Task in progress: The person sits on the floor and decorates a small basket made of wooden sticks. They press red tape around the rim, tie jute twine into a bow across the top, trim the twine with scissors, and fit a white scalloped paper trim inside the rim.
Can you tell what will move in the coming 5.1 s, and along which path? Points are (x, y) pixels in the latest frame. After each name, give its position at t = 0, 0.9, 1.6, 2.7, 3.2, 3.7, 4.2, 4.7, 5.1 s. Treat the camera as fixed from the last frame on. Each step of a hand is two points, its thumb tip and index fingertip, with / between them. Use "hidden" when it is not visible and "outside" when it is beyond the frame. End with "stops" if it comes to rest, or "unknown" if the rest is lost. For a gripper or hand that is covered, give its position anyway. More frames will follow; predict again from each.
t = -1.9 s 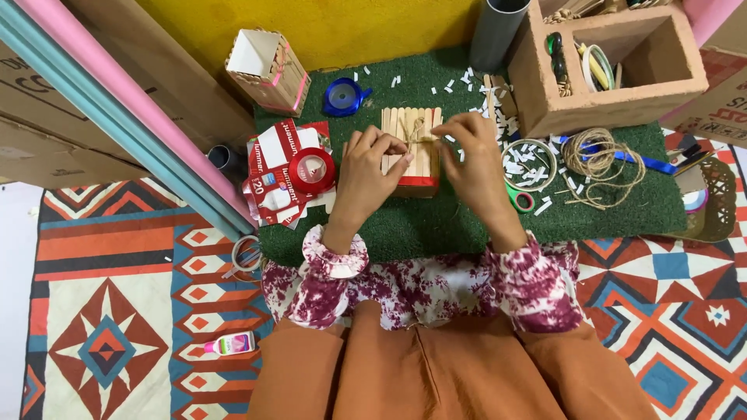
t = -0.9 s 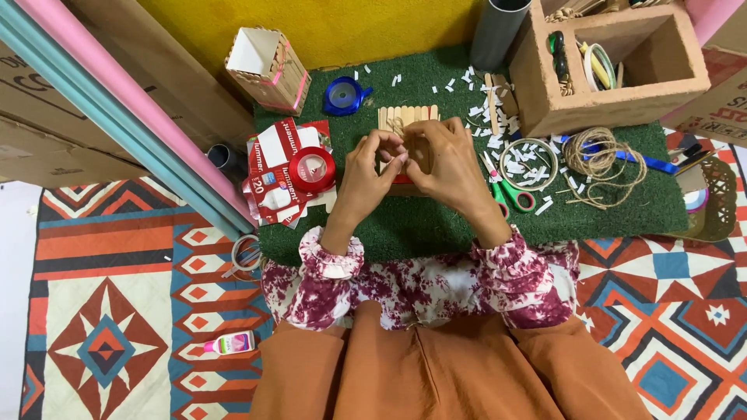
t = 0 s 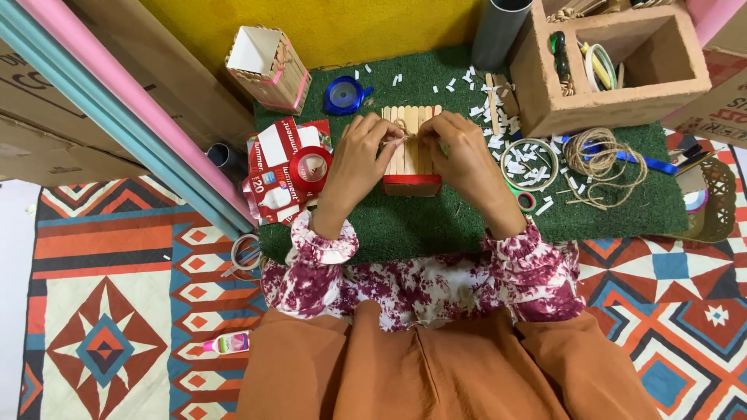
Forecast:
left hand: (399, 142)/(398, 139) (404, 133)/(404, 133) (412, 136)/(409, 134) (405, 137)/(405, 126) (402, 147)/(400, 148) (398, 135)/(395, 139) (411, 144)/(407, 136) (412, 142)/(407, 140) (402, 140)/(406, 133)
right hand: (436, 142)/(423, 138) (435, 126)/(425, 122) (434, 136)/(433, 124) (422, 136)/(421, 123) (423, 141)/(415, 128) (424, 139)/(415, 134) (428, 140)/(419, 128) (435, 149)/(423, 131) (431, 144)/(421, 140)

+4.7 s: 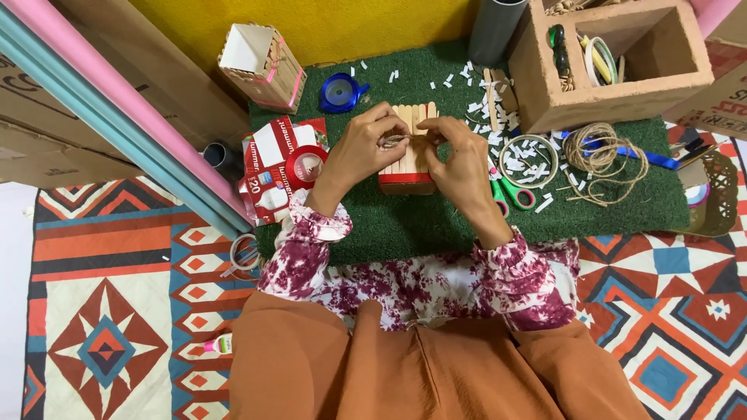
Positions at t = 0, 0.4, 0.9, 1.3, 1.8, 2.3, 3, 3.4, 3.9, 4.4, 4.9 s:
left hand: (407, 140)/(403, 138) (397, 139)/(401, 131) (390, 138)/(386, 136) (394, 143)/(392, 142) (385, 134)/(385, 133) (390, 135)/(382, 136) (385, 135)/(384, 137) (389, 144)/(391, 154) (397, 150)/(387, 140) (389, 133)/(391, 126) (400, 137)/(394, 138)
right hand: (430, 147)/(418, 129) (427, 143)/(417, 138) (422, 143)/(421, 139) (422, 142)/(418, 141) (424, 137)/(419, 139) (428, 136)/(420, 139) (425, 137)/(420, 140) (426, 142)/(420, 141) (425, 130)/(417, 126) (420, 127)/(416, 129) (414, 131)/(411, 131)

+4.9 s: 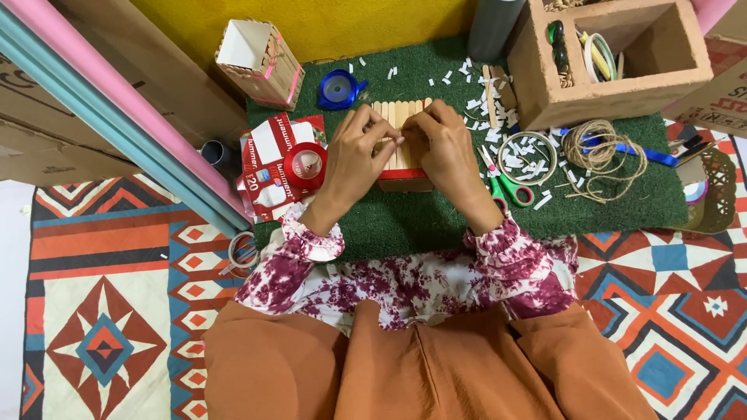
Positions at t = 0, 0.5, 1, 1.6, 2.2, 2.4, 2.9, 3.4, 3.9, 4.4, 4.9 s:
wooden stick basket with red trim: (404, 145) (404, 145) (404, 145) (404, 145) (404, 145) (404, 145) (409, 146) (411, 142) (415, 132) (413, 143) (419, 146)
jute twine bow: (403, 134) (405, 134) (405, 138) (403, 140) (403, 139) (405, 140) (408, 141) (412, 151) (417, 148) (414, 142) (420, 140)
left hand: (397, 137)/(391, 138) (393, 147)/(397, 144) (393, 143)/(392, 137) (392, 147)/(392, 143) (386, 138)/(385, 136) (393, 148)/(393, 142) (384, 135)/(371, 134) (398, 154)/(379, 114) (391, 139)/(376, 103) (384, 133)/(372, 124) (361, 136)/(369, 136)
right hand: (412, 131)/(409, 131) (420, 127)/(416, 123) (423, 140)/(417, 136) (432, 151)/(419, 143) (428, 141)/(420, 138) (426, 144)/(418, 144) (434, 137)/(450, 125) (426, 154)/(439, 109) (430, 153)/(447, 104) (443, 149)/(439, 112) (455, 135)/(449, 112)

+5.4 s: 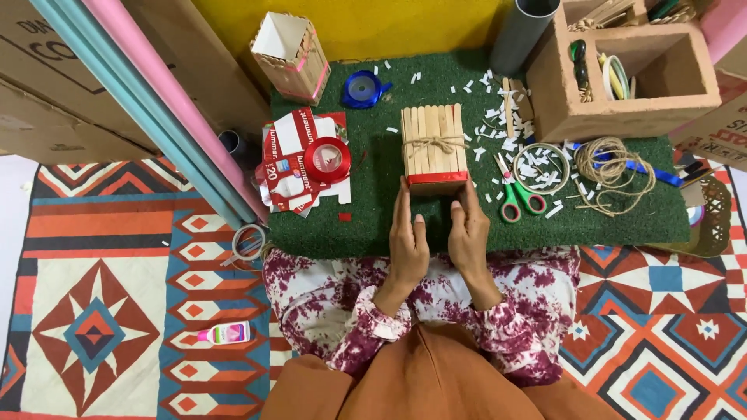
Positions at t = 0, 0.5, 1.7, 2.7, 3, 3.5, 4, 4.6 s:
wooden stick basket with red trim: (435, 149) (432, 119) (451, 57) (452, 55) (452, 55) (432, 71) (418, 74) (422, 80)
jute twine bow: (435, 142) (433, 118) (452, 60) (454, 61) (454, 63) (459, 74) (425, 82) (427, 89)
left hand: (418, 215)/(406, 181) (417, 189)/(410, 160) (435, 111)/(416, 63) (449, 115)/(420, 63) (450, 120)/(406, 51) (406, 87)/(397, 67) (374, 69)/(401, 65) (374, 74)/(403, 69)
right hand: (459, 203)/(465, 169) (436, 182)/(460, 146) (467, 94)/(478, 74) (451, 104)/(473, 80) (451, 104)/(474, 78) (416, 128)/(472, 79) (442, 116)/(451, 91) (453, 108)/(459, 95)

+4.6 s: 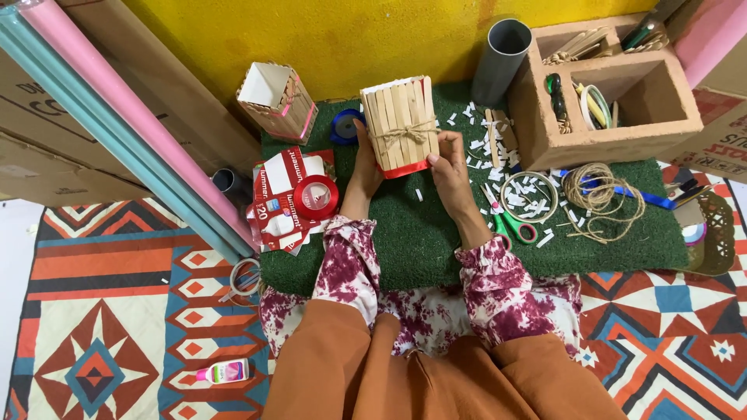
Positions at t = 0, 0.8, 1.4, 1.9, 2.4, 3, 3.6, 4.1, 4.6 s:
wooden stick basket with red trim: (402, 126) (408, 134) (422, 142) (422, 155) (413, 147) stops
jute twine bow: (407, 133) (409, 142) (416, 165) (416, 181) (407, 176) stops
red tape roll: (316, 197) (316, 197) (322, 191) (324, 194) (365, 207) (365, 214) (386, 233) (383, 246) (373, 243)
left hand: (357, 120)/(386, 113) (380, 129)/(376, 102) (304, 185)/(308, 180) (327, 222)/(322, 210) (373, 222)/(363, 217) (378, 216)/(364, 201) (402, 222)/(401, 215) (413, 229)/(396, 226) (348, 169)/(353, 173)
right hand: (431, 152)/(437, 139) (425, 157)/(439, 124) (425, 181)/(465, 124) (427, 195)/(462, 133) (419, 242)/(416, 227) (421, 250)/(415, 240) (465, 201)/(467, 198) (489, 188)/(491, 187) (465, 186)/(462, 182)

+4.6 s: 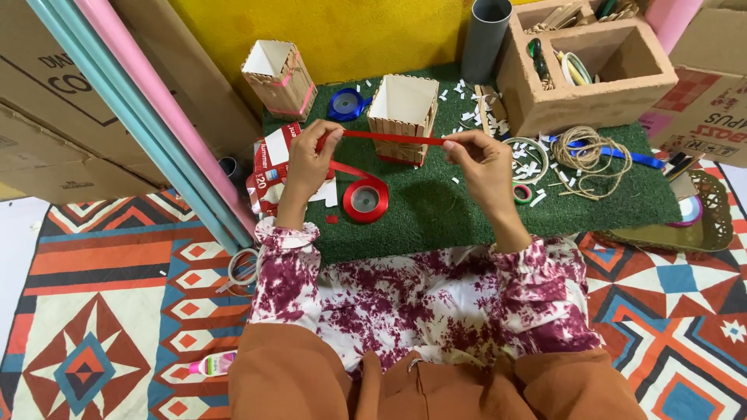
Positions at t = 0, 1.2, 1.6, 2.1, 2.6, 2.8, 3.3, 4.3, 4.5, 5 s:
wooden stick basket with red trim: (403, 119) (403, 119) (403, 119) (403, 119) (403, 119) (403, 119) (400, 119) (431, 178) (430, 178) (427, 166)
jute twine bow: (397, 146) (397, 146) (397, 146) (397, 146) (397, 146) (397, 146) (409, 157) (434, 178) (432, 176) (427, 154)
left hand: (341, 129)/(346, 136) (355, 115)/(357, 115) (360, 116)/(361, 117) (362, 119)/(364, 117) (364, 120)/(365, 114) (364, 121)/(363, 113) (419, 139)/(369, 106) (409, 160)/(409, 140) (408, 154)/(412, 148) (408, 136)/(405, 156)
right hand: (447, 144)/(444, 139) (438, 93)/(440, 95) (437, 92)/(439, 92) (440, 89)/(443, 88) (437, 89)/(439, 83) (434, 89)/(431, 79) (434, 89)/(429, 83) (462, 137)/(468, 133) (460, 138)/(465, 137) (453, 128)/(447, 121)

